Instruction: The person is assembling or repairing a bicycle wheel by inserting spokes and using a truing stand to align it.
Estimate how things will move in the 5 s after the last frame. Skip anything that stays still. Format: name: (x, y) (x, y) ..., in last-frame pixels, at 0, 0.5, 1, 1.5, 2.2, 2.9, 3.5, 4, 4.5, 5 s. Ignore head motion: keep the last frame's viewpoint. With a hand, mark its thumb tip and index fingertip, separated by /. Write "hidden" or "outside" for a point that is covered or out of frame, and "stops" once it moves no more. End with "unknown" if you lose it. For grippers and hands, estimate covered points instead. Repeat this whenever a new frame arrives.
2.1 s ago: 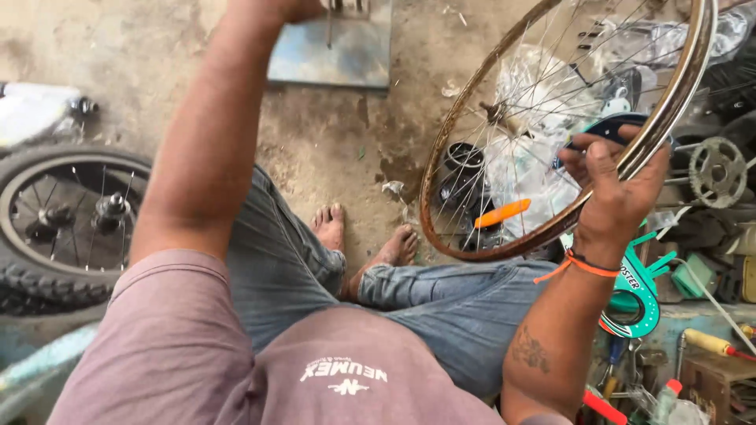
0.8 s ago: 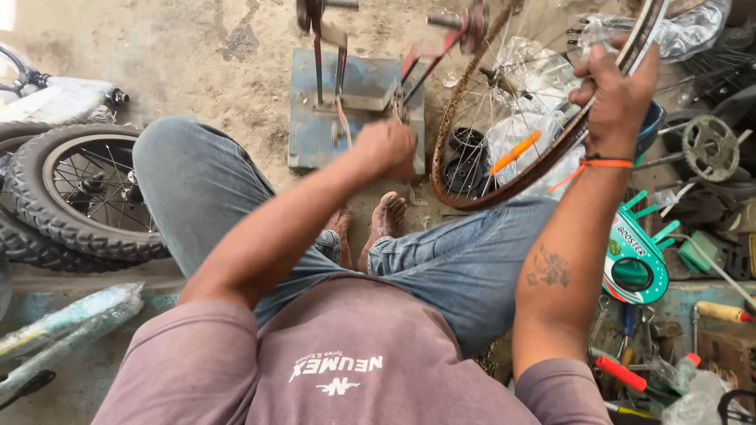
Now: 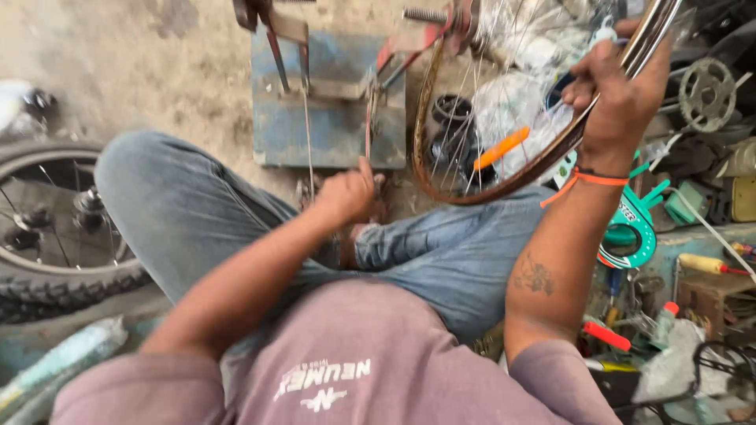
rusty spoked bicycle wheel with orange reflector: (532, 65) (525, 91) (536, 97) (559, 99) (560, 110) stops
metal truing stand with blue base: (331, 92) (330, 104) (333, 109) (331, 104) (333, 110) (340, 110) (334, 105) (323, 105) (323, 105) (310, 105)
left hand: (385, 221)/(358, 168) (376, 210)/(353, 186) (250, 36)/outside (237, 6)/outside (225, 7)/outside outside/(229, 2) outside/(218, 1) outside outside outside
right hand: (599, 56)/(616, 45) (593, 68)/(603, 68) (578, 142)/(627, 123) (575, 152)/(646, 127) (536, 27)/(516, 41) (511, 30)/(494, 29) (513, 24)/(501, 32) (424, 32)/outside (321, 49)/outside (295, 63)/outside

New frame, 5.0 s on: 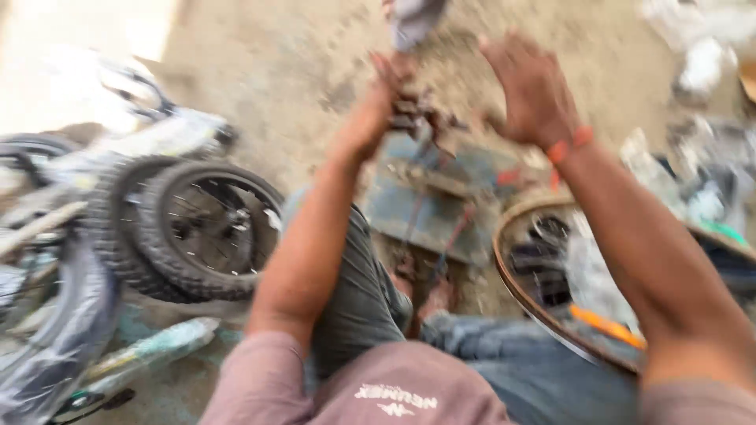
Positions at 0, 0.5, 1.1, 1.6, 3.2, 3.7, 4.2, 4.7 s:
rusty spoked bicycle wheel with orange reflector: (602, 289) (602, 289) (651, 279) (653, 274) hidden (671, 249) (574, 189) (568, 184)
metal truing stand with blue base: (435, 189) (441, 190) (457, 185) (468, 192) (458, 197) (462, 194) (445, 191) (444, 197)
left hand: (375, 64)/(411, 78) (385, 73)/(413, 77) (463, 131)/(469, 111) (464, 121)/(465, 103) (429, 88)/(436, 89) (434, 87)/(441, 76) (406, 76)/(416, 82) (423, 87)/(426, 93)
right hand: (452, 160)/(445, 83) (458, 126)/(469, 77) (653, 239)/(701, 239) (640, 258)/(659, 254) unknown

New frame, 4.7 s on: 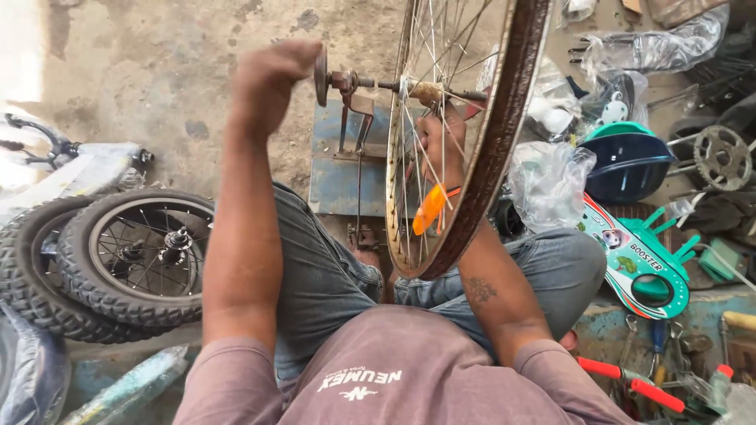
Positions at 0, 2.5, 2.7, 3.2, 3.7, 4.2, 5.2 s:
rusty spoked bicycle wheel with orange reflector: (455, 106) (335, 125) (338, 126) (352, 130) (356, 129) (355, 133) (341, 84)
metal truing stand with blue base: (357, 156) (405, 146) (405, 146) (419, 151) (419, 150) (415, 153) (415, 141)
left hand: (288, 45)/(297, 51) (131, 115)/(133, 98) (252, 83)/(249, 71) (378, 82)/(370, 77) (378, 87)/(370, 84) (375, 91)/(362, 85) (369, 78)/(359, 52)
right hand: (423, 115)/(423, 105) (492, 104)/(485, 67) (490, 104)/(486, 65) (491, 102)/(491, 76) (491, 107)/(491, 80) (507, 105)/(495, 84) (477, 106)/(481, 72)

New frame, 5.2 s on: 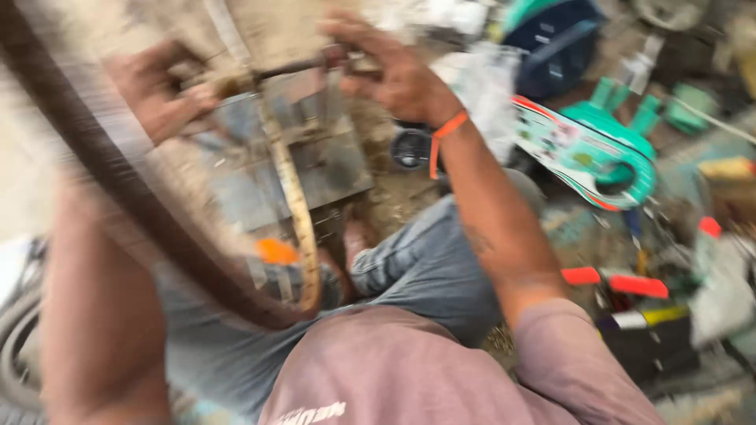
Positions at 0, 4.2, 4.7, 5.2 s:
rusty spoked bicycle wheel with orange reflector: (195, 118) (252, 156) (253, 158) (233, 137)
metal truing stand with blue base: (295, 148) (324, 147) stops
teal plastic bear-face backrest with prongs: (614, 116) (614, 116) (614, 116) (619, 162)
right hand: (341, 86)/(332, 45) (223, 285)/(207, 179) (389, 221)/(394, 196) (583, 130)/(586, 142)

